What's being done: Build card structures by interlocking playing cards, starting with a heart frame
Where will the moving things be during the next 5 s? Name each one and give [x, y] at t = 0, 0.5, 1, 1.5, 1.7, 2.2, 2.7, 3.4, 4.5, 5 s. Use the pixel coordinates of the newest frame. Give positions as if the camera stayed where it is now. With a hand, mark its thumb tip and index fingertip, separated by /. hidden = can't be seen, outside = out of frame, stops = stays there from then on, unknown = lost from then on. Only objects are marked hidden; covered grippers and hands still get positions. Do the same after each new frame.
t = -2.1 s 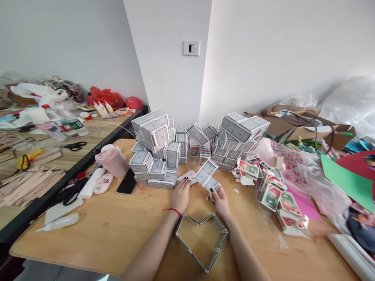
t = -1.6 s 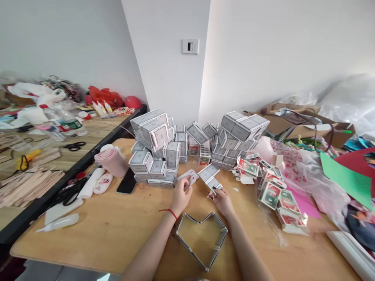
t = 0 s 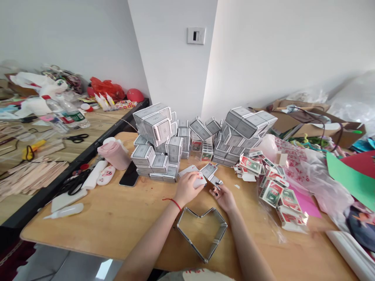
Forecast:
interlocked playing card piece: [210, 173] [210, 173] [209, 173] [209, 173] [210, 173] [210, 174] [209, 173] [208, 173] [209, 182] [209, 181]
left hand: [202, 185]/[202, 180] [202, 185]/[202, 180] [202, 185]/[202, 180] [202, 185]/[202, 180] [202, 186]/[202, 180] [202, 185]/[202, 180] [201, 185]/[199, 175] [199, 182]/[199, 172] [192, 177]/[193, 180] [191, 178]/[193, 179]
right hand: [217, 186]/[218, 187] [217, 185]/[218, 187] [217, 185]/[217, 187] [216, 185]/[217, 188] [216, 185]/[216, 188] [216, 185]/[216, 188] [214, 187]/[215, 189] [211, 187]/[211, 190] [208, 182]/[208, 180] [208, 181]/[207, 181]

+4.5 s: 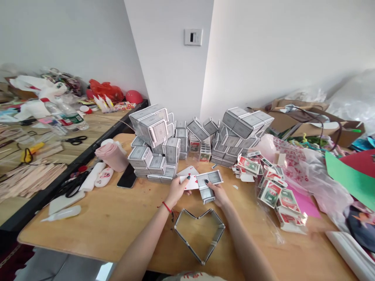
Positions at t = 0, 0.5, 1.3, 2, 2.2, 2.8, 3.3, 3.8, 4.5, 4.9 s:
left hand: [190, 178]/[191, 181] [189, 179]/[191, 179] [189, 180]/[191, 184] [189, 182]/[191, 185] [189, 182]/[191, 186] [185, 176]/[194, 180] [192, 195]/[198, 188] [194, 188]/[195, 187] [193, 184]/[193, 188] [195, 184]/[195, 187]
right hand: [207, 183]/[206, 181] [206, 182]/[205, 182] [206, 184]/[204, 182] [208, 185]/[206, 182] [207, 186]/[205, 183] [214, 183]/[212, 181] [219, 185]/[216, 174] [212, 187]/[211, 182] stops

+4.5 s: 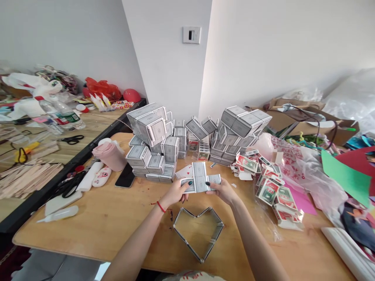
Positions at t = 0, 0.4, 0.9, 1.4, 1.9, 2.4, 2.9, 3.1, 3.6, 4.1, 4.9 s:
interlocked playing card piece: [201, 179] [201, 178] [200, 179] [200, 179] [201, 167] [193, 185] [186, 189] [186, 191] [184, 192] [185, 195] [185, 195]
single red-suit playing card: [187, 185] [189, 185] [192, 187] [191, 186] [195, 181] [206, 193] [199, 197] [199, 199] stops
left hand: [191, 183]/[191, 187] [194, 183]/[193, 186] [194, 183]/[194, 188] [194, 182]/[194, 187] [198, 181]/[199, 181] [187, 167]/[195, 164] [175, 161]/[185, 161] [177, 160]/[186, 167] [170, 160]/[181, 168] [176, 162]/[185, 170] [172, 162]/[182, 170]
right hand: [209, 185]/[207, 180] [208, 185]/[207, 181] [206, 185]/[205, 181] [206, 186]/[204, 182] [203, 177]/[200, 176] [203, 184]/[200, 185] [198, 192]/[197, 198] [196, 194]/[199, 201] [197, 193]/[199, 203] [197, 194]/[200, 204] [196, 196]/[201, 206]

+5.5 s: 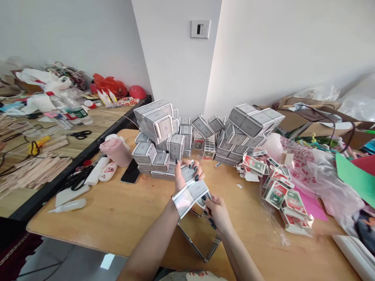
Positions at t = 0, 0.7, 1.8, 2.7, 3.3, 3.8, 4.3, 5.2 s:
interlocked playing card piece: [190, 195] [207, 176] [198, 185] [208, 190] [210, 192] [207, 192] [207, 191] [206, 188]
single red-suit playing card: [204, 201] [215, 190] [204, 198] [223, 187] [224, 186] [221, 185] [222, 186] [220, 182]
left hand: [179, 161]/[188, 168] [194, 167]/[195, 164] [191, 166]/[190, 157] [199, 184]/[196, 168] [204, 188]/[196, 174] unknown
right hand: [202, 195]/[206, 205] [210, 189]/[206, 189] [201, 196]/[199, 211] [224, 195]/[219, 182] [221, 188]/[218, 183] [218, 187]/[217, 192] [219, 186]/[218, 193] [218, 181]/[220, 186]

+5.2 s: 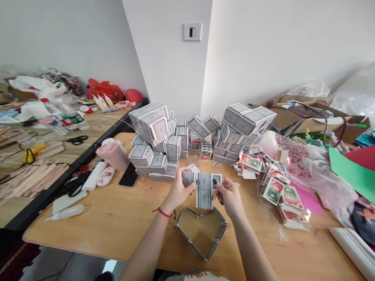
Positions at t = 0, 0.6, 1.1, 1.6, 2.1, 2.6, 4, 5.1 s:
left hand: [195, 183]/[190, 172] [198, 185]/[195, 172] [199, 186]/[194, 175] stops
right hand: [215, 180]/[217, 186] [213, 174]/[214, 176] [213, 174]/[212, 174] [211, 175]/[210, 178] [208, 175]/[209, 181] [208, 176]/[208, 180] [212, 173]/[212, 176] [214, 175]/[215, 177]

